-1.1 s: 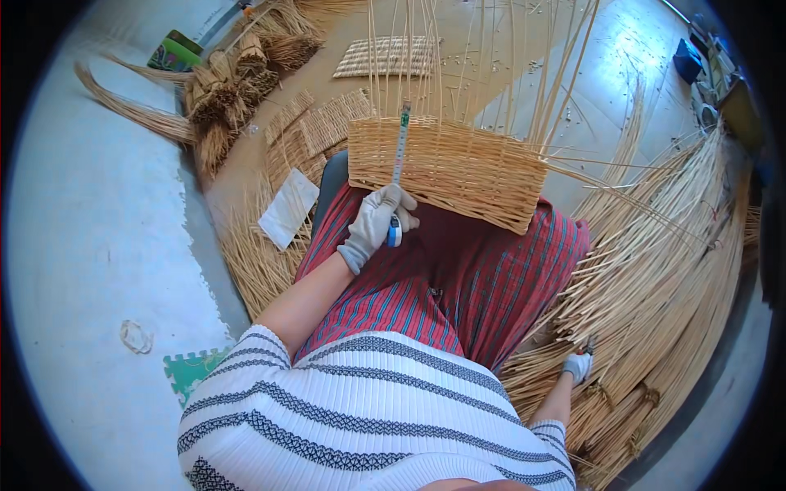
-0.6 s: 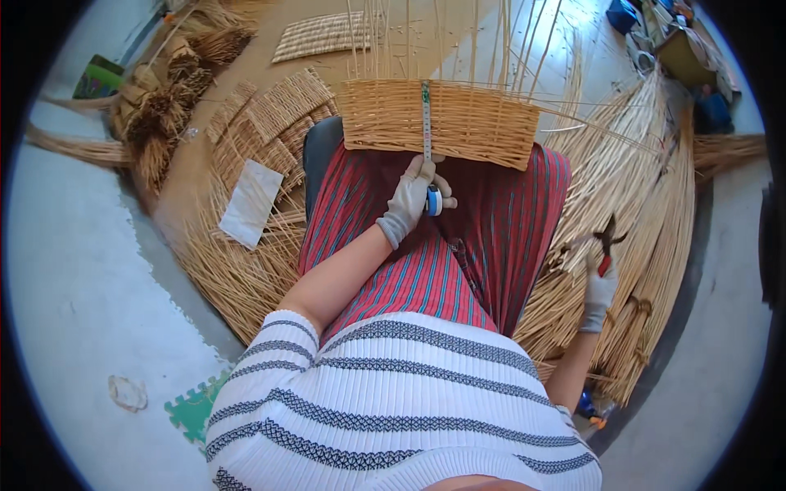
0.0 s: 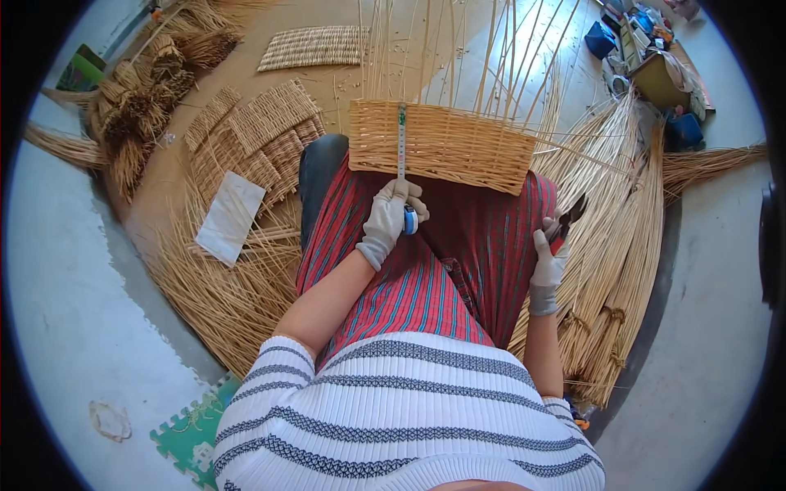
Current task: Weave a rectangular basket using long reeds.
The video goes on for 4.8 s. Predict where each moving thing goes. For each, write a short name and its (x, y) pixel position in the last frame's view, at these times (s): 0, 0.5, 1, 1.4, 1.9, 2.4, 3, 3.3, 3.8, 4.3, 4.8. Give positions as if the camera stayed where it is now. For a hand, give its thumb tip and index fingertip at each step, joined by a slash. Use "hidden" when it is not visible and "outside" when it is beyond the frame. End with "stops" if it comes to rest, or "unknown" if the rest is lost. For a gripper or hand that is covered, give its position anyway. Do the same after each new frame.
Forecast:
rectangular woven reed basket: (441, 145) (441, 145) (431, 160) (428, 159) (435, 155) (438, 158) (443, 157) (443, 158) (436, 152) (434, 141) (445, 124)
red-handled pruning shears: (564, 227) (541, 236) (439, 108) (419, 119) (426, 111) (444, 119) (480, 123) (485, 130) (450, 132) (543, 130) (468, 240)
left hand: (404, 177)/(417, 188) (405, 181)/(417, 182) (352, 142)/(346, 134) (360, 143)/(354, 141) (376, 136)/(370, 127) (402, 141)/(391, 141) (431, 145)/(423, 143) (442, 152)/(436, 147) (409, 168)/(409, 161) (425, 159)/(425, 158) (486, 247)/(480, 205)
right hand: (539, 233)/(558, 213) (527, 234)/(548, 209) (465, 104)/(454, 71) (444, 97)/(441, 97) (452, 88)/(445, 83) (469, 95)/(463, 92) (503, 99)/(499, 95) (521, 117)/(508, 105) (481, 115)/(462, 97) (523, 157)/(519, 156) (450, 269)/(451, 264)

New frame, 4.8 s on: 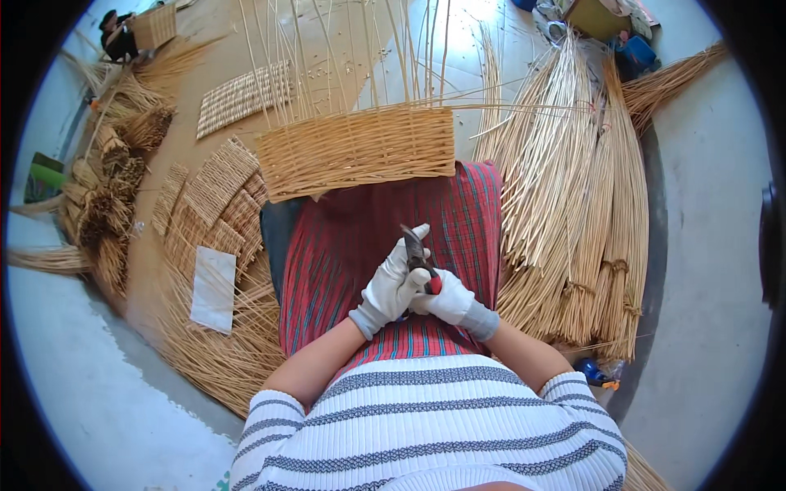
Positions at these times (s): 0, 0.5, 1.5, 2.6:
rectangular woven reed basket: (359, 150) (359, 150) (359, 150) (349, 189)
blue tape measure: hidden (414, 216) (412, 240) hidden
red-handled pruning shears: (420, 261) (517, 207) (516, 211) (440, 173)
left hand: (431, 272)/(421, 225) (404, 171)/(420, 182) (400, 201)/(413, 204) (375, 218)/(378, 218)
right hand: (409, 296)/(410, 291) (492, 209)/(484, 206) (494, 212)/(487, 207) (457, 203)/(451, 157)

